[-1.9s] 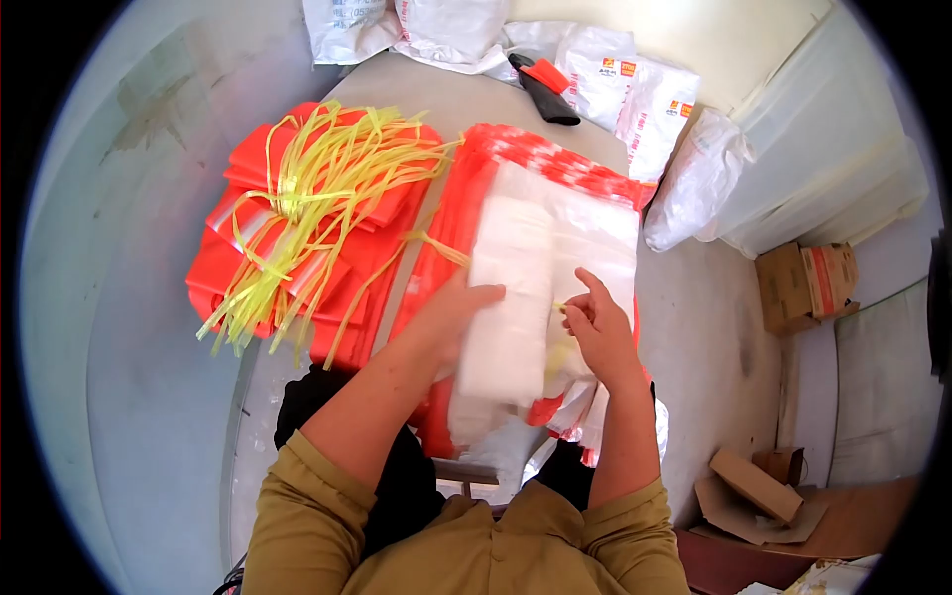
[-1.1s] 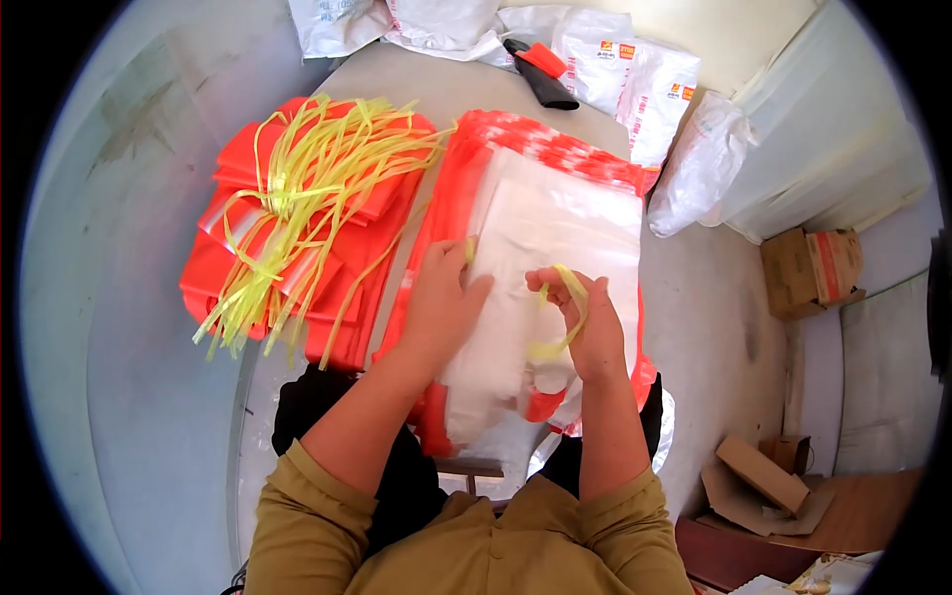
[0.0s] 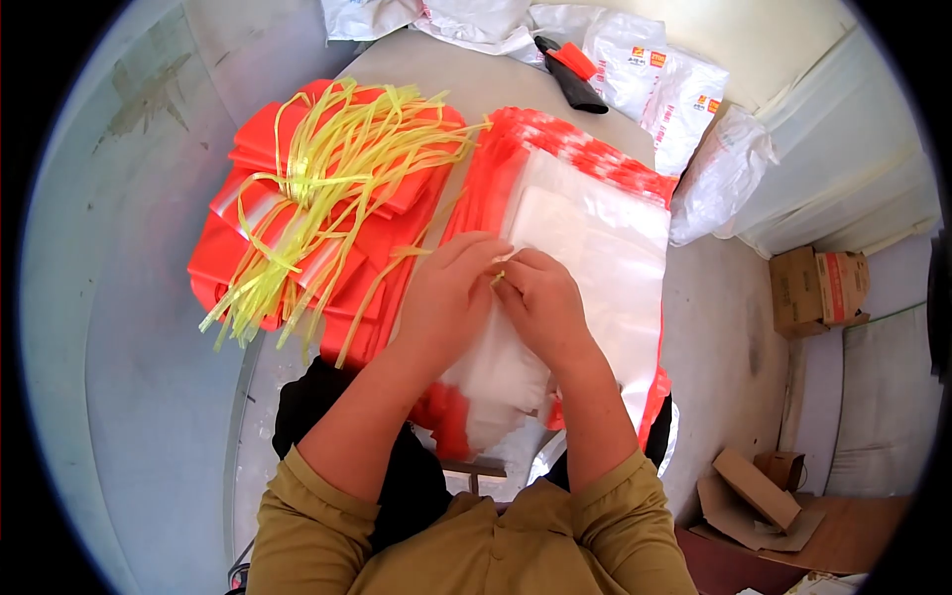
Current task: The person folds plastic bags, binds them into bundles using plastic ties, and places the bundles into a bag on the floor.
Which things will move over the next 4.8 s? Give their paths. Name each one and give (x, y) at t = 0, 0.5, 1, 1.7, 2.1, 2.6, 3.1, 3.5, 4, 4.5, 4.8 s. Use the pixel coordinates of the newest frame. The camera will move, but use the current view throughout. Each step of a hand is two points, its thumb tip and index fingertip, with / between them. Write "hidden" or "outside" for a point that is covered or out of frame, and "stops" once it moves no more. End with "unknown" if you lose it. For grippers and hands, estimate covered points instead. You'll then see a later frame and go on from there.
folded white plastic bag bundle: (525, 283) (511, 301) (515, 304) (501, 303) stops
left hand: (490, 277)/(499, 255) (494, 269)/(492, 267) (497, 277)/(495, 273) (471, 276)/(466, 274) (473, 277)/(468, 274) (475, 285)/(479, 287) (488, 275)/(490, 262) (490, 271)/(487, 273) (480, 280)/(482, 268) (487, 273)/(487, 271) (484, 271)/(485, 274)
right hand: (500, 283)/(497, 271) (510, 280)/(504, 266) (520, 288)/(515, 280) (512, 285)/(519, 288) (488, 276)/(496, 284) (486, 283)/(491, 281) (496, 277)/(495, 270) (495, 284)/(490, 260) (497, 275)/(490, 252) (500, 276)/(496, 255) (499, 275)/(495, 259)

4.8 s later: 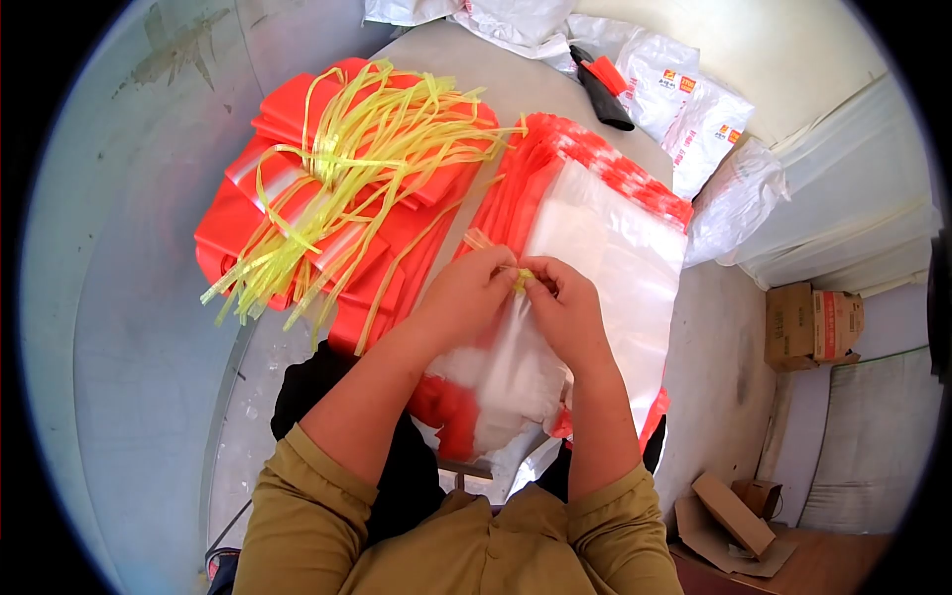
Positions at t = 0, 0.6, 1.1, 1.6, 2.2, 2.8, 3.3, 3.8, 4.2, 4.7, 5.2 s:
folded white plastic bag bundle: (522, 308) (521, 307) (538, 303) (529, 297) (596, 340) (659, 408) (679, 479) (644, 478) (612, 464) stops
yellow plastic tie: (522, 278) (522, 282) (528, 292) (549, 274) (606, 323) (668, 396) (684, 474) (648, 474) (610, 466) stops
left hand: (512, 275)/(511, 277) (514, 271)/(511, 283) (494, 244)/(485, 243) (495, 264)/(516, 281) (580, 319)/(571, 283) (563, 325)/(558, 288) (552, 299)/(551, 280) (543, 293)/(543, 273) (539, 292)/(536, 270) (540, 296)/(545, 274) (550, 295)/(545, 276)
right hand: (527, 280)/(523, 264) (524, 290)/(520, 276) (557, 314)/(572, 278) (617, 335)/(647, 269) (578, 387)/(600, 349) (608, 454)/(614, 411) (638, 505)/(652, 487) (604, 497)/(615, 484) (571, 486)/(580, 478) (562, 485)/(570, 480) (564, 474)/(558, 468)

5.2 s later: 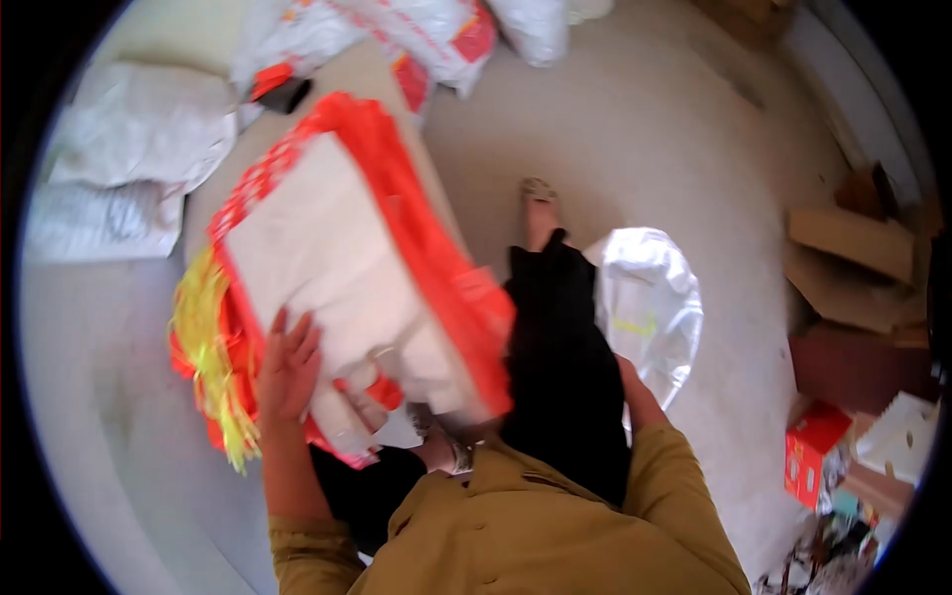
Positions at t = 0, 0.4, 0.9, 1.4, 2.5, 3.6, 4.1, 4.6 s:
flat white plastic bags: (339, 275) (339, 275) (339, 275) (339, 275) (311, 292) (293, 290) (291, 289) (309, 296)
left hand: (272, 335)/(284, 310) (237, 367)/(249, 330) (320, 321)/(299, 274) (306, 292)/(280, 256) (354, 391)/(336, 361) (276, 360)/(277, 346) (250, 367)/(257, 346) (307, 419)/(290, 382)
right hand: (602, 360)/(597, 356) (594, 355)/(596, 356) (592, 352)/(597, 350) (609, 362)/(614, 357) (599, 296)/(595, 280) (326, 346)/(325, 336) (314, 326)/(315, 319) (358, 374)/(346, 367)

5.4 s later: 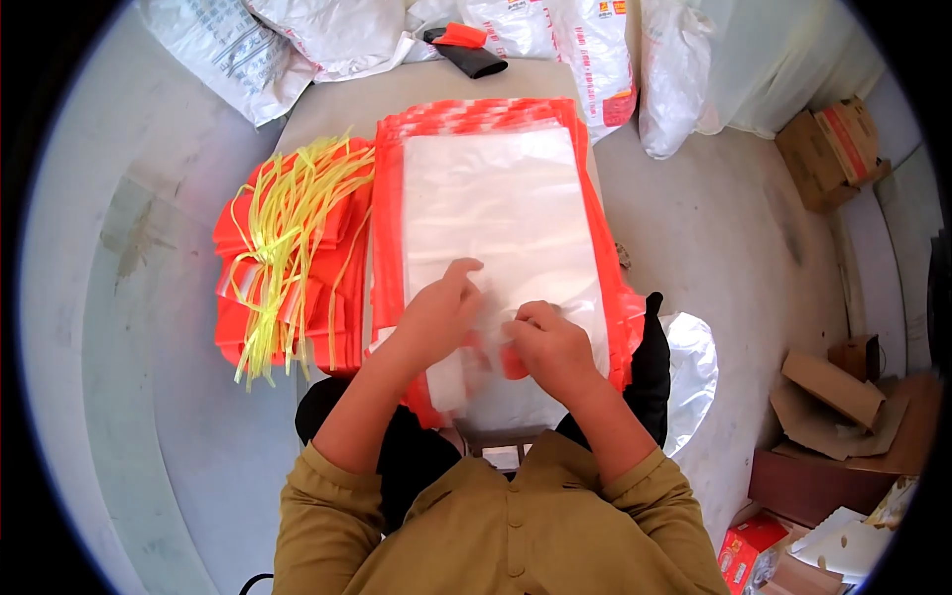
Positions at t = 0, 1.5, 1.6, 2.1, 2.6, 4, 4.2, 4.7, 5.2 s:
left hand: (476, 299)/(477, 269) (487, 301)/(478, 302) (486, 297)/(477, 301) (487, 300)/(485, 299) (496, 335)/(496, 309) (498, 306)/(492, 300) (501, 297)/(494, 284) stops
right hand: (521, 338)/(513, 327) (601, 293)/(606, 267) (598, 295)/(605, 264) (587, 314)/(589, 270) (590, 328)/(575, 297) (527, 292)/(514, 267) (530, 314)/(517, 296) (522, 287)/(510, 270) (534, 318)/(520, 304)

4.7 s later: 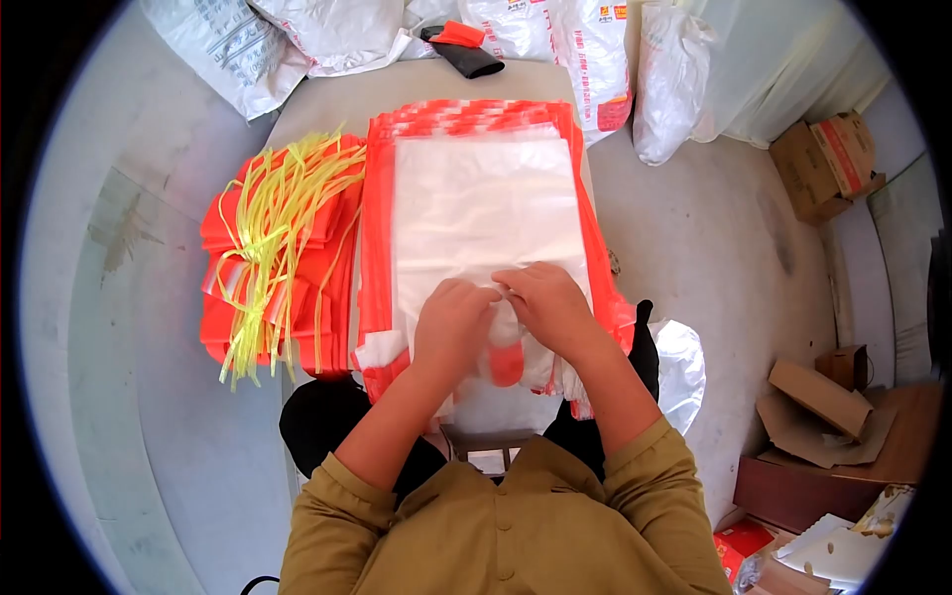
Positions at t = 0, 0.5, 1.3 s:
left hand: (490, 308)/(492, 296) (486, 304)/(489, 296) (458, 312)/(485, 293)
right hand: (513, 294)/(501, 277) (524, 326)/(510, 312) (530, 323)/(518, 297)

